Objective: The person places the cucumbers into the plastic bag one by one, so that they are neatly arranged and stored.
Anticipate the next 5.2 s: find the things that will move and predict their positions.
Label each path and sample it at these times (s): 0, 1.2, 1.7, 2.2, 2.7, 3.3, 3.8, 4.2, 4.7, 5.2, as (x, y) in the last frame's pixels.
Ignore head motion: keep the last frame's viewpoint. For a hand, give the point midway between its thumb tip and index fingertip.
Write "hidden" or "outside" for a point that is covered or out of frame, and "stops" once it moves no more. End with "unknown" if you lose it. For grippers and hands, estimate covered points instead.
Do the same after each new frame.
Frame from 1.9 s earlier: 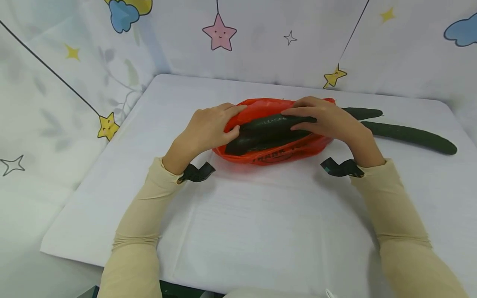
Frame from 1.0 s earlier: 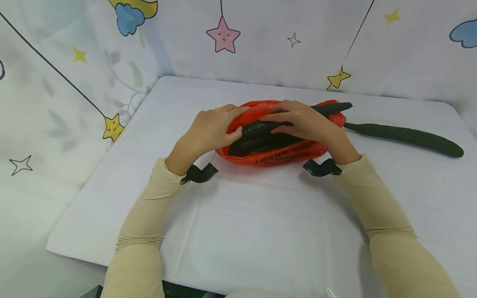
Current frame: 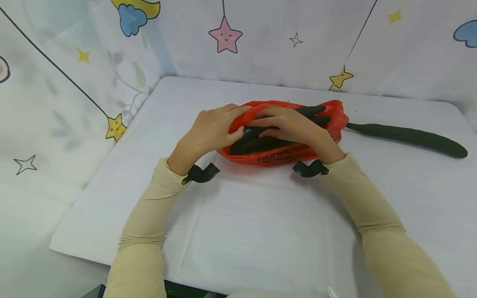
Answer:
right hand: (256, 131) (263, 125) (267, 126) (279, 131) (292, 133) (312, 132) (325, 133) (344, 131) (363, 127) (382, 124)

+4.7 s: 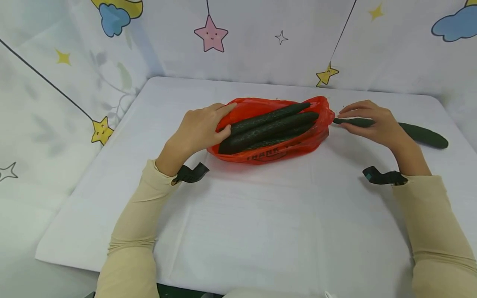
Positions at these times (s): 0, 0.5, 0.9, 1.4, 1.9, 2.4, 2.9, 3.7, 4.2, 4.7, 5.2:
curved dark green cucumber: (397, 129) (397, 129) (397, 129) (394, 127) (394, 128) (394, 129) (396, 129) (401, 121) (400, 115) (391, 112) (376, 107)
right hand: (347, 124) (366, 119) (373, 121) (383, 124) (382, 125) (381, 127) (383, 127) (389, 118) (387, 114) (376, 115) (362, 110)

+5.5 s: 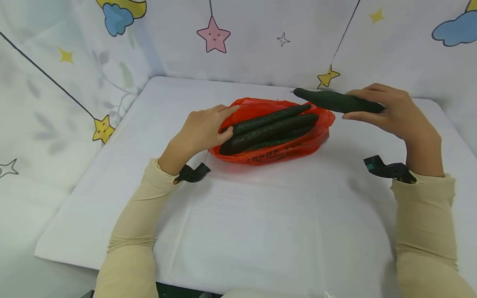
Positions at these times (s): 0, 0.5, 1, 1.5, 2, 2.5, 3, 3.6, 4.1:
curved dark green cucumber: (365, 105) (339, 105) (319, 102) (308, 102) (283, 115) (278, 125) (276, 130) (274, 134) (275, 139)
right hand: (351, 108) (329, 109) (307, 105) (294, 104) (276, 118) (274, 127) (275, 133) (275, 137) (274, 143)

